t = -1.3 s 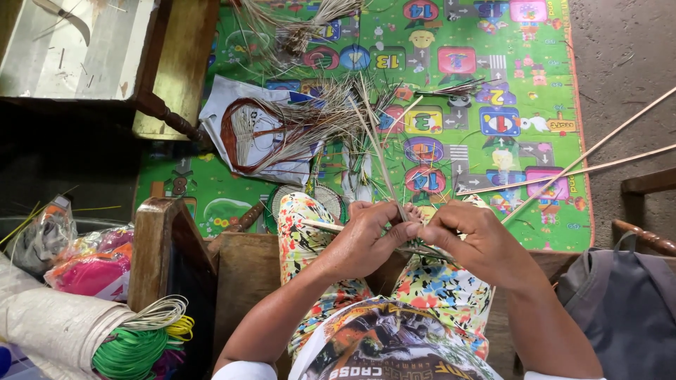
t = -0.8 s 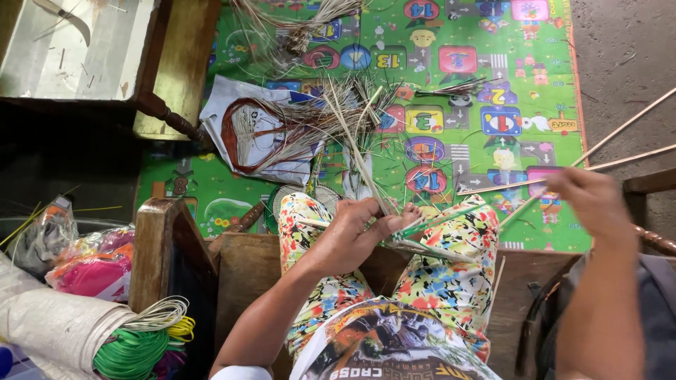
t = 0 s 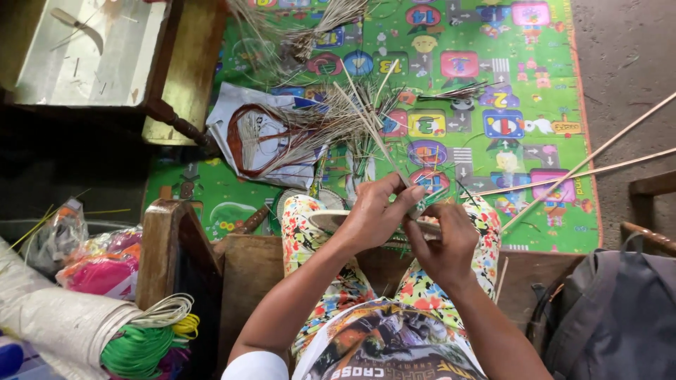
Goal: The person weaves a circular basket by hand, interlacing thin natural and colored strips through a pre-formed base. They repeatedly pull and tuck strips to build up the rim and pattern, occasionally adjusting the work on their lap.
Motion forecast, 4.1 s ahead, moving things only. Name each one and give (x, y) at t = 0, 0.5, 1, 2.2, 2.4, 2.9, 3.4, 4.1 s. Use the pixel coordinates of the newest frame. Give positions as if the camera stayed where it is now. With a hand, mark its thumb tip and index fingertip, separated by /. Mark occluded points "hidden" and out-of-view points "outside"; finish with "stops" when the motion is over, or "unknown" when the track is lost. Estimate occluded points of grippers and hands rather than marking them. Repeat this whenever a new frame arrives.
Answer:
round woven basket piece with loose strips: (389, 228) (427, 230) (413, 245) (416, 251) (417, 253) (414, 256) (413, 254) (427, 250)
left hand: (423, 192)/(414, 204) (418, 202)/(424, 189) (409, 180)/(413, 170) (443, 196)/(443, 197) (444, 195)/(443, 199) (455, 210)/(450, 206) (450, 212)/(443, 208) (454, 199)/(452, 203)
right hand: (410, 216)/(426, 214) (465, 149)/(464, 132) (421, 169)/(412, 158) (438, 203)/(444, 205) (436, 217)/(445, 219) (449, 209)/(442, 206) (445, 213)/(450, 216) (434, 227)/(441, 220)

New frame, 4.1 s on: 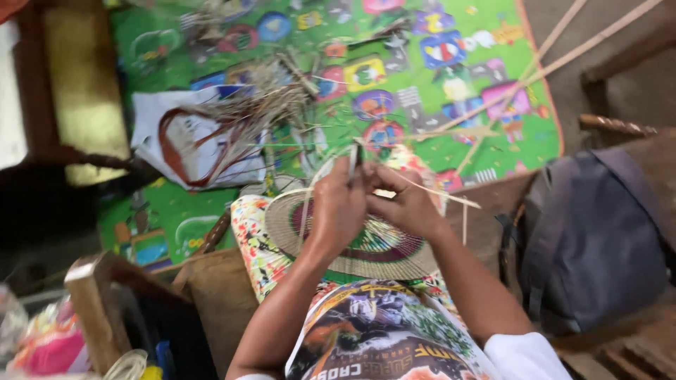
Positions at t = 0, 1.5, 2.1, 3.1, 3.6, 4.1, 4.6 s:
round woven basket piece with loose strips: (359, 232) (353, 245) (352, 248) stops
knife with dark wooden handle: hidden (445, 170) (388, 154) (385, 143) (381, 146) (376, 149) (375, 150)
left hand: (367, 172)/(369, 175) (380, 228)/(379, 233) (372, 238)/(390, 214) (381, 199)/(367, 203) (401, 210)/(366, 210) (374, 200)/(366, 199) (372, 205)/(365, 208)
right hand: (363, 203)/(367, 193) (432, 189)/(421, 179) (386, 169)/(359, 153) (385, 165)/(360, 148) (381, 166)/(356, 151) (373, 170)/(345, 153) (369, 170)/(345, 152)

